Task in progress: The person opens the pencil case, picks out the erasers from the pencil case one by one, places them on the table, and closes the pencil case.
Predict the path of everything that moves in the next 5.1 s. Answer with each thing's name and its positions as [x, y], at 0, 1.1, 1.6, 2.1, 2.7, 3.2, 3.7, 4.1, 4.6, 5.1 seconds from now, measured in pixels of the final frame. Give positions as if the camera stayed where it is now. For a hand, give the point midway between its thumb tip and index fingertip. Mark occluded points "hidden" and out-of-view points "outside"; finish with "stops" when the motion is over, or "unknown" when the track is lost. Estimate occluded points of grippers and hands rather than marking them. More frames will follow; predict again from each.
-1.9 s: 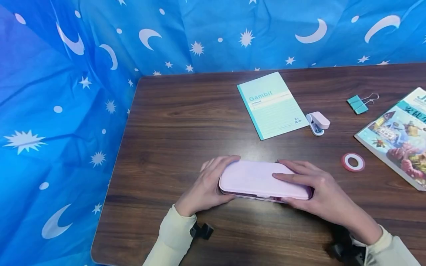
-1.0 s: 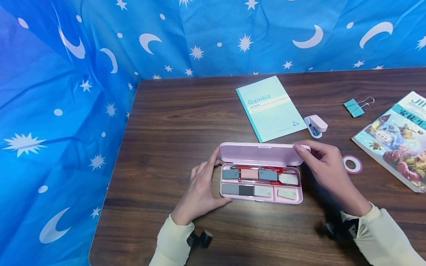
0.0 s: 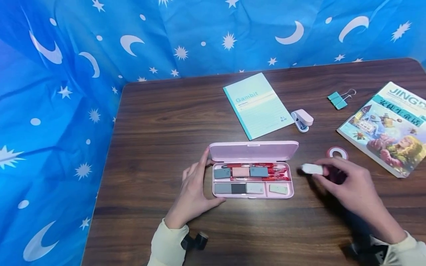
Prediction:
blue-gray eraser: [259, 171] [259, 172] [270, 173] [305, 169] [300, 171] stops
pink eraser: [240, 171] [240, 171] [240, 171] [240, 171] [240, 171] [240, 171] [240, 173] [245, 174] [318, 183] [321, 185]
right hand: [315, 172] [265, 173] [278, 174] [311, 169] [305, 171] [302, 171] [249, 174] [255, 175] [323, 185] [328, 187]

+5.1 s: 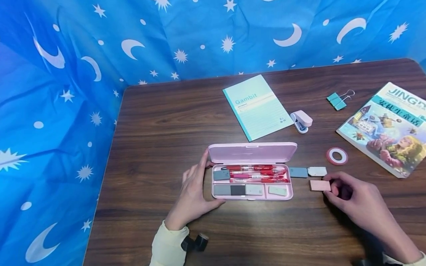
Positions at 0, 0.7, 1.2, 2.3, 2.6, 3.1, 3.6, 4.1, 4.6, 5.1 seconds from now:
gray-teal eraser: [221, 174] [221, 174] [220, 175] [304, 183] [302, 187] [301, 186] hidden hidden hidden [302, 186]
small pale green eraser: [278, 191] [278, 191] [278, 191] [278, 191] [278, 191] [278, 191] [278, 191] [277, 190] [280, 191] [326, 201]
right hand: [328, 187] [252, 182] [229, 174] [309, 184] [308, 186] [308, 186] [287, 194] [285, 193] [293, 191] [335, 196]

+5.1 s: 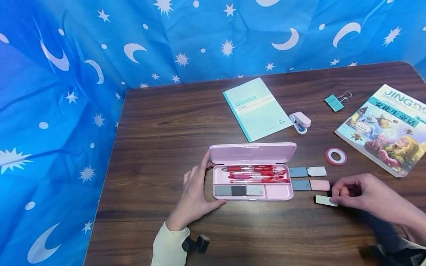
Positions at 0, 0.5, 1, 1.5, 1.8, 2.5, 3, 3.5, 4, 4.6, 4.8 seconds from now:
off-white rectangular eraser: [255, 190] [255, 190] [255, 190] [254, 190] [254, 190] [253, 191] [261, 191] [306, 202] stops
right hand: [334, 196] [327, 191] [269, 191] [264, 191] [263, 191] [263, 193] [273, 189] [316, 198] [308, 194] [253, 193] [252, 191]

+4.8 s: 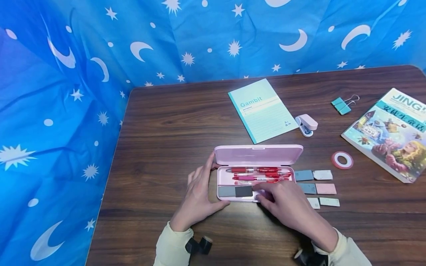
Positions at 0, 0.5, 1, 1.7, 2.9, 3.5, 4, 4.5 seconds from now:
black eraser: [244, 191] [243, 190] [262, 192] [335, 215] stops
gray eraser: [227, 191] [227, 191] [227, 191] [227, 191] [227, 191] [227, 191] [226, 190] [241, 188]
right hand: [257, 193] [255, 193] [274, 194] [347, 217] [256, 193] [240, 192] [237, 192] [251, 190]

